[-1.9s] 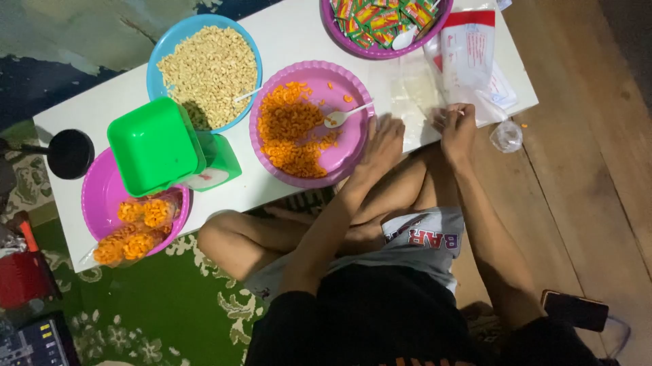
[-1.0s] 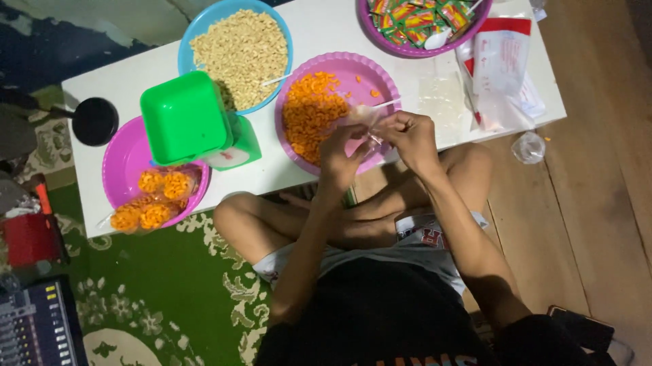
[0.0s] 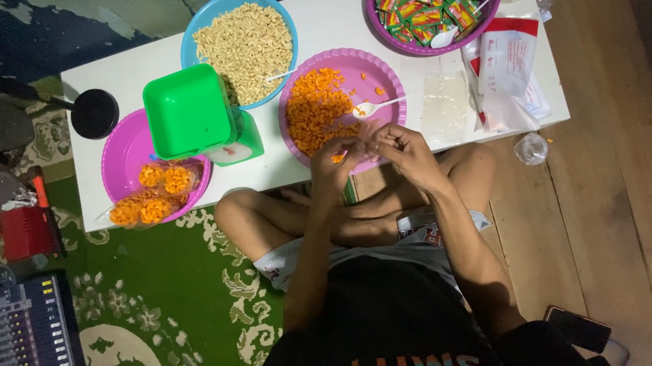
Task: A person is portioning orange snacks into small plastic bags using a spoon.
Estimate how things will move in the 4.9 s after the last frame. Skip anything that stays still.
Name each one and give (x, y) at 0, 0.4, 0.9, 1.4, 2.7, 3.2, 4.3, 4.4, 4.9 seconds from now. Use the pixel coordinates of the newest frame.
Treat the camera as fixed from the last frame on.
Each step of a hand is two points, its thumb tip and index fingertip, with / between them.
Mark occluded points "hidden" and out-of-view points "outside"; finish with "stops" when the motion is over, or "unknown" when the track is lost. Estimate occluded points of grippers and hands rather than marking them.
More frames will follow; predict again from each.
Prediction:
small clear plastic bag: (365, 135) (361, 141) (355, 130) (362, 131) (356, 139) (353, 140) (348, 146) stops
left hand: (364, 143)/(363, 143) (355, 141)/(356, 140) (359, 140)/(354, 137) (369, 151)/(363, 144) (337, 150)/(331, 151) (338, 155)/(334, 142) (335, 157)/(338, 137) (335, 153)/(336, 144) (332, 150)/(335, 148)
right hand: (364, 142)/(368, 144) (368, 143)/(369, 142) (365, 145)/(364, 145) (358, 156)/(367, 154) (374, 146)/(377, 133) (368, 146)/(369, 136) (364, 144)/(356, 142) (366, 138)/(361, 138) (365, 144)/(361, 143)

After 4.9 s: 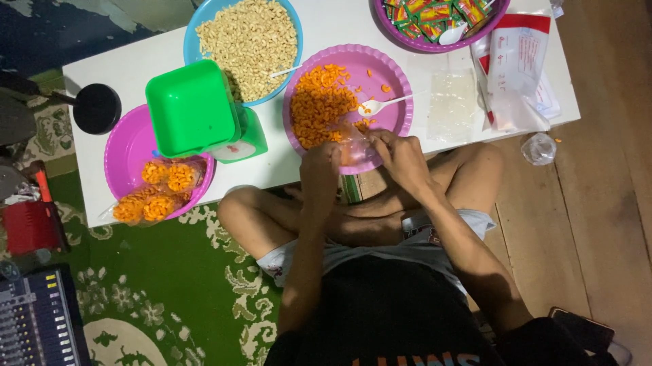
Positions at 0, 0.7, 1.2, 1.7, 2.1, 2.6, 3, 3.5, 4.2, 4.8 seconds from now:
small clear plastic bag: (351, 145) (347, 148) (340, 143) (339, 145) (348, 140) (355, 141) (359, 139) (358, 143) (353, 132) (353, 127)
white plastic spoon: (381, 105) (379, 98) (376, 99) (383, 109) (393, 135) (371, 139) (374, 146) stops
left hand: (337, 149)/(340, 147) (333, 150)/(332, 150) (326, 148)/(327, 148) (326, 146)/(322, 148) (339, 139)/(336, 139) (354, 144)/(350, 145) (350, 138)/(348, 141) (351, 146)/(346, 145) (356, 149)/(352, 148) (360, 154)/(350, 150)
right hand: (370, 144)/(366, 142) (391, 75)/(405, 77) (385, 109)/(378, 105) (392, 115)/(388, 114) (411, 130)/(406, 139) (378, 143)/(373, 143) (378, 146)/(377, 147) (372, 147)/(373, 152) (369, 145)/(362, 142) (374, 143)/(366, 138)

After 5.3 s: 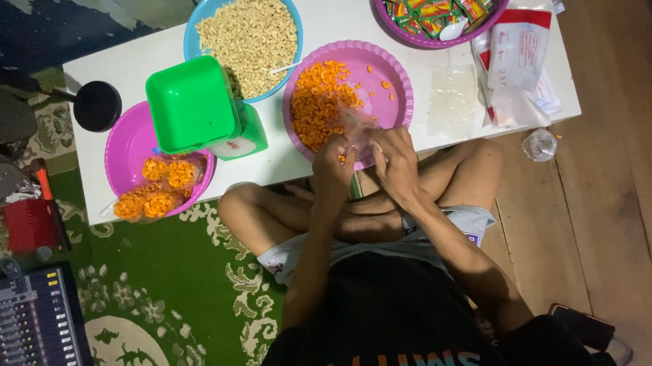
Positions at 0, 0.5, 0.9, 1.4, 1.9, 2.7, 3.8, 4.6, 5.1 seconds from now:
small clear plastic bag: (356, 126) (350, 128) (354, 132) (349, 130) (339, 132) (335, 138) (351, 137) (327, 131) (350, 112)
white plastic spoon: (373, 142) (367, 141) (364, 144) (361, 139) (390, 131) (391, 129) (381, 123) stops
left hand: (350, 146)/(347, 149) (347, 150)/(340, 153) (345, 146)/(342, 153) (348, 141)/(342, 145) (338, 138)/(329, 132) (326, 137)/(325, 133) (339, 142)/(337, 143) (339, 133)/(337, 130) (329, 127)/(337, 125)
right hand: (374, 141)/(365, 135) (369, 144)/(362, 142) (364, 147)/(363, 146) (372, 142)/(364, 142) (424, 124)/(405, 129) (401, 142)/(415, 126) (370, 136)/(367, 139) (357, 134)/(360, 132) (374, 125)/(367, 121)

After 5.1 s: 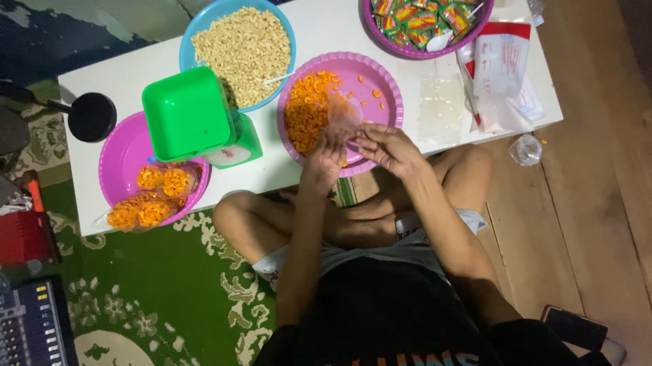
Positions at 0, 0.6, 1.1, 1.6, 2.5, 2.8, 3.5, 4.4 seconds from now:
small clear plastic bag: (344, 119) (348, 137) (348, 143) (346, 137) (340, 132) (313, 128) (307, 142) (299, 138)
white plastic spoon: (374, 129) (374, 129) (374, 129) (374, 129) (374, 129) (374, 129) (376, 117) (335, 143)
left hand: (324, 134)/(332, 132) (330, 138)/(333, 140) (324, 142)/(329, 145) (349, 148)/(335, 140) (332, 137)/(327, 142) (293, 135)/(287, 120) (292, 144)/(291, 149) (280, 139)/(282, 132)
right hand: (367, 131)/(361, 128) (363, 142)/(365, 140) (366, 139)/(361, 146) (353, 151)/(358, 144) (352, 148)/(354, 145) (383, 134)/(406, 129) (385, 111)/(383, 119) (352, 131)/(350, 139)

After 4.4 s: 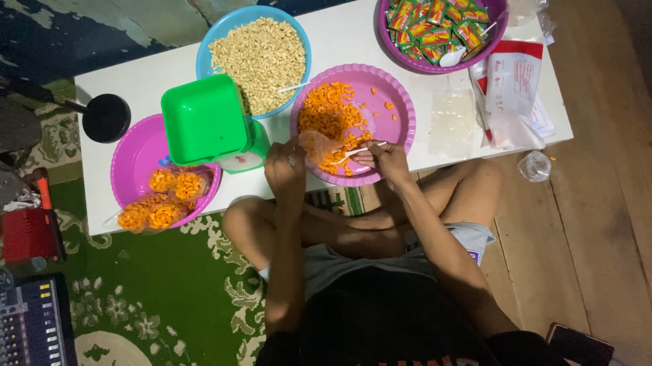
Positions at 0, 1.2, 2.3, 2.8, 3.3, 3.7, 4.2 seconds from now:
small clear plastic bag: (315, 147) (358, 144) (334, 140) (315, 143) (323, 139) (349, 140) (356, 140)
white plastic spoon: (351, 154) (395, 138) (410, 130) (354, 142) (378, 139) (402, 127) (381, 134)
left hand: (296, 147)/(298, 141) (353, 137)/(348, 143) (317, 143)/(319, 138) (291, 148)/(297, 144) (299, 143)/(303, 140) (329, 137)/(331, 135) (338, 137)/(341, 139)
right hand: (366, 141)/(364, 150) (406, 126)/(400, 136) (431, 117)/(423, 136) (353, 129)/(352, 145) (403, 129)/(393, 135) (433, 113)/(421, 122) (386, 143)/(373, 145)

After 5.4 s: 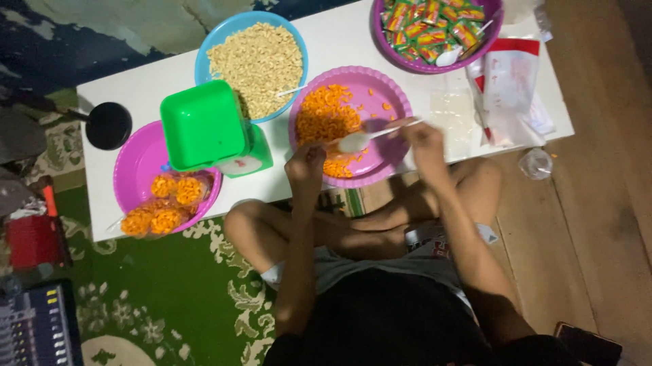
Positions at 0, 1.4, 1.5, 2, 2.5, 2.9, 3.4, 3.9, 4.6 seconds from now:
small clear plastic bag: (337, 153) (340, 150) (345, 152) (354, 145) (353, 154) (344, 157) (339, 160) (334, 159) (330, 161)
white plastic spoon: (375, 135) (373, 128) (381, 130) (392, 130) (367, 148) (351, 156) (353, 153) (378, 98) (344, 120)
left hand: (319, 149)/(318, 153) (321, 145)/(322, 141) (326, 137)/(326, 138) (339, 133)/(336, 139) (342, 138)/(339, 139) (330, 137)/(332, 139) (324, 147)/(321, 154) (314, 153)/(311, 151) (312, 154)/(304, 154)
right hand: (401, 124)/(393, 133) (397, 119)/(394, 129) (402, 116)/(399, 130) (422, 115)/(409, 122) (375, 147)/(364, 151) (360, 159)/(354, 156) (368, 148)/(358, 155) (388, 91)/(385, 98) (354, 108)/(348, 113)

